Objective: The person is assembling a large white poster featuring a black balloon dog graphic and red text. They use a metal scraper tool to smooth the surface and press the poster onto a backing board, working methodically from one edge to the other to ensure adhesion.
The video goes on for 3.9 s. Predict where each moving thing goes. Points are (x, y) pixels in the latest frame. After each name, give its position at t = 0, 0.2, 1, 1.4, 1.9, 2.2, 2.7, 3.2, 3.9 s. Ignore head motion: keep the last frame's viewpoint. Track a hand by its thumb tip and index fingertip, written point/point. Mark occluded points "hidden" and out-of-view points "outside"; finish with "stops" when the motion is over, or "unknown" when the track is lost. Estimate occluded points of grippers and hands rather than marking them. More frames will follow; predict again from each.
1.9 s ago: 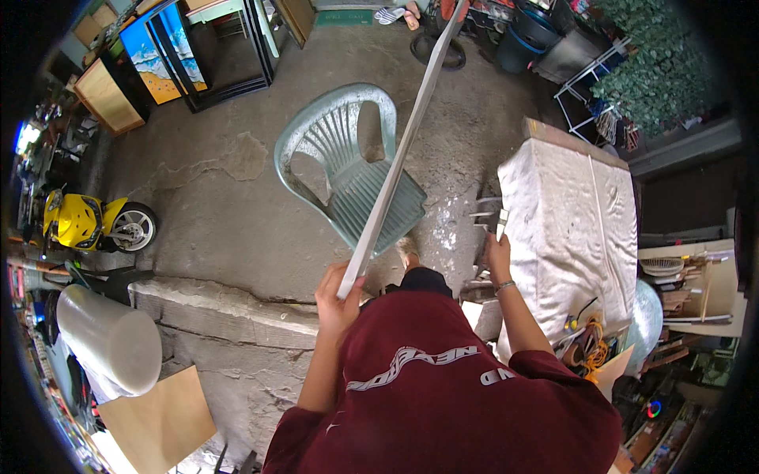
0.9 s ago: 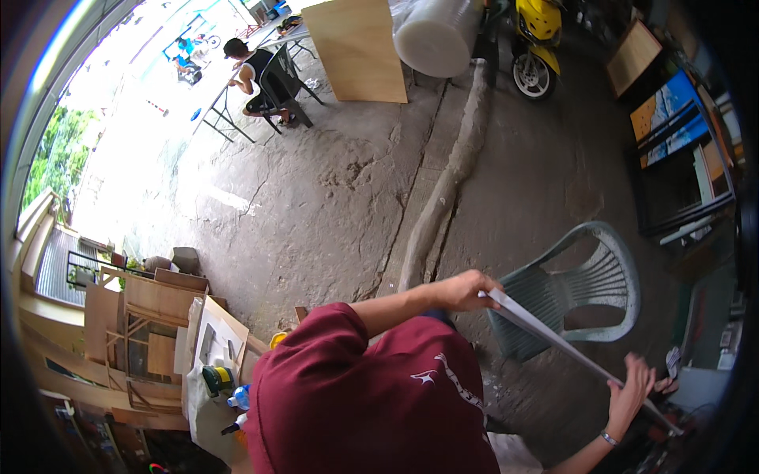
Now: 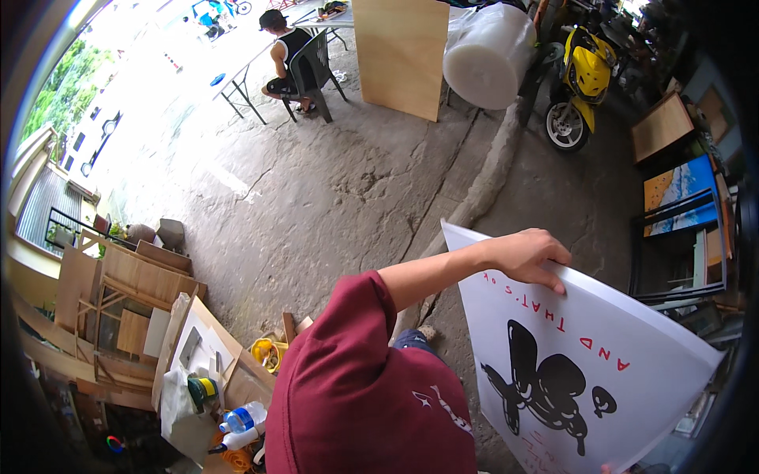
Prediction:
white balloon dog poster on backing board: (557, 373) (543, 381) (508, 400) (526, 425) (510, 451) (509, 464) (517, 466) (516, 463) (520, 460)
left hand: (559, 296)/(556, 275) (584, 339)/(581, 314) (536, 415)/(542, 405) (526, 417)/(530, 409) (523, 454)/(530, 449) outside outside outside outside
right hand: (609, 464)/(606, 472) outside outside outside outside outside outside outside outside

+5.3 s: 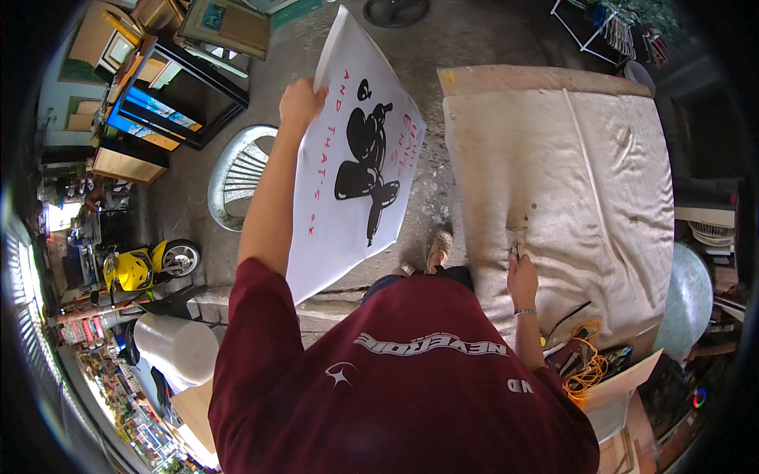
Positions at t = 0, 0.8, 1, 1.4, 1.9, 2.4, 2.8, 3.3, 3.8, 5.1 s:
white balloon dog poster on backing board: (358, 160) (339, 175) (332, 179) (308, 211) (312, 232) (309, 235) (311, 224) (342, 180) (284, 184) (259, 267)
metal staple gun: (518, 243) (502, 246) (461, 244) (346, 297) (329, 318) (331, 319) (441, 276) (524, 250) stops
left hand: (324, 92)/(311, 87) (291, 274)/(282, 268) (289, 290)/(283, 288) (303, 294)/(304, 295) (319, 294)/(328, 303) (321, 298)/(331, 306) (320, 295)/(321, 296) (346, 158)/(322, 138) (184, 206)/(171, 202) (257, 362)/(261, 353)
right hand: (511, 255)/(518, 263) (495, 248)/(499, 254) (458, 249)/(463, 257) (349, 313)/(368, 305) (332, 333)/(352, 328) (333, 331)/(353, 327) (442, 262)/(448, 278) (502, 246)/(513, 242) (421, 202)/(420, 215) (232, 249)/(233, 234)

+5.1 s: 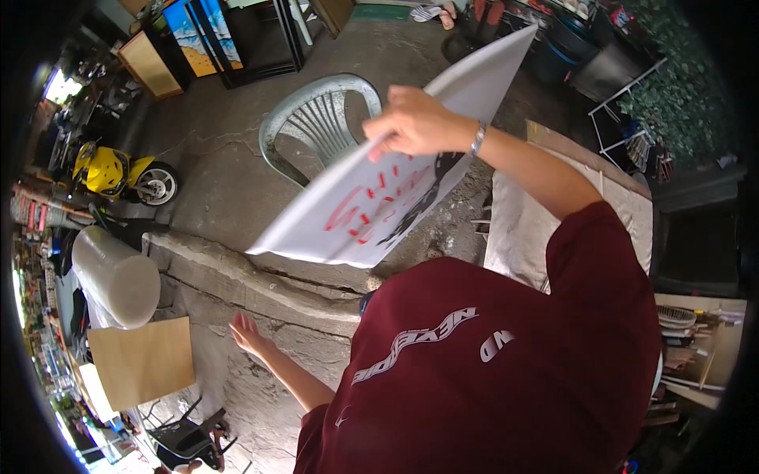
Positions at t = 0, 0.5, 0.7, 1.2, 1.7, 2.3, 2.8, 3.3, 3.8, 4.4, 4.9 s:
white balloon dog poster on backing board: (397, 184) (454, 156) (458, 153) (455, 160) (455, 164) (452, 163) (451, 171) (444, 184) (437, 185) (439, 185) (428, 162)
metal staple gun: (554, 269) (554, 269) (554, 269) (553, 275) (546, 292) (546, 291) (540, 275) (450, 275) (446, 268) (483, 270) (550, 282)
left hand: (234, 330)/(240, 320) (408, 228)/(390, 221) (407, 232)/(398, 224) (409, 240)/(402, 242) (414, 246)/(403, 250) (409, 249)/(395, 254) (413, 248)/(402, 260) (430, 253)/(422, 265) (431, 252)/(423, 266) (425, 250)/(417, 263) (431, 133)/(414, 120)
right hand: (376, 151)/(384, 136) (433, 164)/(433, 162) (489, 161)/(493, 152) (544, 279)/(555, 284) (553, 286)/(558, 296) (550, 286)/(556, 293) (536, 270)/(534, 280) (449, 292)/(466, 287) (450, 286)/(469, 281) (478, 271)/(487, 285) (540, 282)/(551, 288)

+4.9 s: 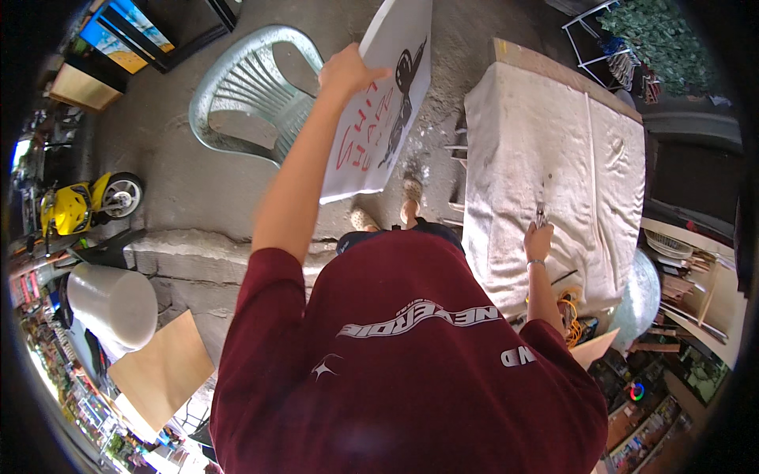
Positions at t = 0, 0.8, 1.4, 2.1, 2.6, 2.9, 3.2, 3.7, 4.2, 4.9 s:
white balloon dog poster on backing board: (382, 107) (391, 157) (382, 172) (420, 155) (406, 147) (409, 144) (410, 141) (408, 154) (406, 153) (411, 159)
metal staple gun: (540, 220) (529, 222) (529, 222) (529, 222) (534, 236) (531, 242) (533, 241) (502, 152) (498, 140) (527, 213)
left hand: (380, 73)/(358, 60) (307, 232)/(296, 238) (390, 161)/(382, 150) (444, 103)/(437, 107) (453, 105)/(438, 112) (461, 106)/(438, 112) (466, 106)/(444, 111) (476, 119)/(456, 127) (476, 120)/(461, 132) (462, 119)/(448, 125)
right hand: (530, 219)/(541, 226) (466, 88)/(460, 67) (464, 96)/(461, 93) (523, 212)/(537, 214) (533, 231)/(536, 234) (532, 242)/(538, 252) (534, 233)/(530, 249) (501, 165)/(515, 171) (498, 154)/(514, 162) (520, 207)/(518, 224)

